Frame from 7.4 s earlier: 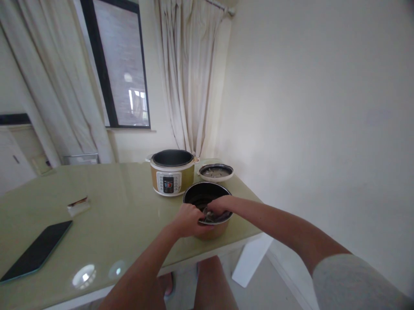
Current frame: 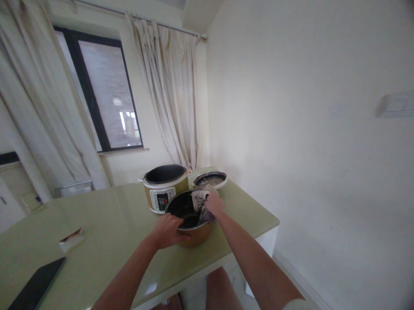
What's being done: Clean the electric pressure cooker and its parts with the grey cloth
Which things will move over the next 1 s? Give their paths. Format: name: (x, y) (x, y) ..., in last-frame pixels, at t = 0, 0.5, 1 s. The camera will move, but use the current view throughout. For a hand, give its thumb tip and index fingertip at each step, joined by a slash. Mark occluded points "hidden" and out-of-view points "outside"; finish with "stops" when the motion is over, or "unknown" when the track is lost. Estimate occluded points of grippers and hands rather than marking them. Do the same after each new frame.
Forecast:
left hand: (188, 237)/(180, 228) (208, 225)/(204, 227) (207, 222)/(198, 227)

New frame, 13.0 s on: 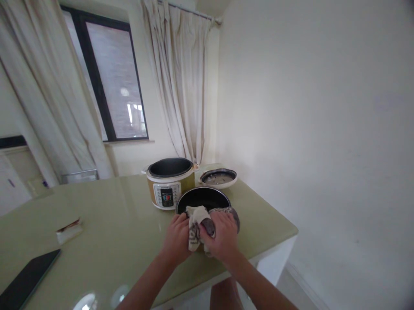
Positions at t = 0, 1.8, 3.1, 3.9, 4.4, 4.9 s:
copper-colored inner pot with black lining: (203, 214) (199, 234) (194, 221) (193, 221) (195, 220) (203, 224)
grey patterned cloth: (208, 226) (237, 246) (227, 246) (235, 218) (237, 213) (233, 213)
left hand: (196, 233)/(195, 233) (197, 264)/(183, 256) (202, 238)/(188, 241) (198, 236)/(187, 239) (218, 228)/(215, 221) (210, 247)/(196, 241)
right hand: (203, 219)/(209, 221) (222, 201)/(215, 201) (221, 201)/(214, 199) (237, 207)/(237, 203) (232, 206)/(232, 199) (228, 199)/(226, 201)

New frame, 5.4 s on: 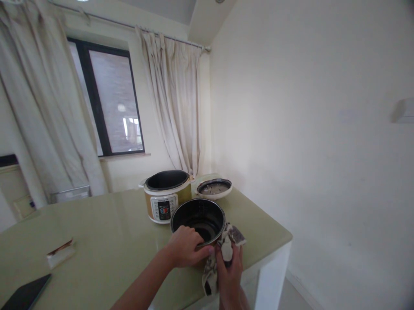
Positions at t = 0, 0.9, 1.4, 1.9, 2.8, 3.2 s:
grey patterned cloth: (222, 253) (219, 244) (218, 254) (224, 237) (214, 247) (218, 248)
left hand: (212, 248)/(197, 250) (204, 237)/(204, 239) (215, 225)/(212, 235) (204, 235)/(203, 241) (205, 226)/(197, 238) (215, 230)/(206, 233)
right hand: (219, 246)/(226, 238) (219, 236)/(223, 228) (212, 251)/(224, 238) (224, 226)/(225, 215) (214, 240)/(222, 228) (214, 243)/(221, 229)

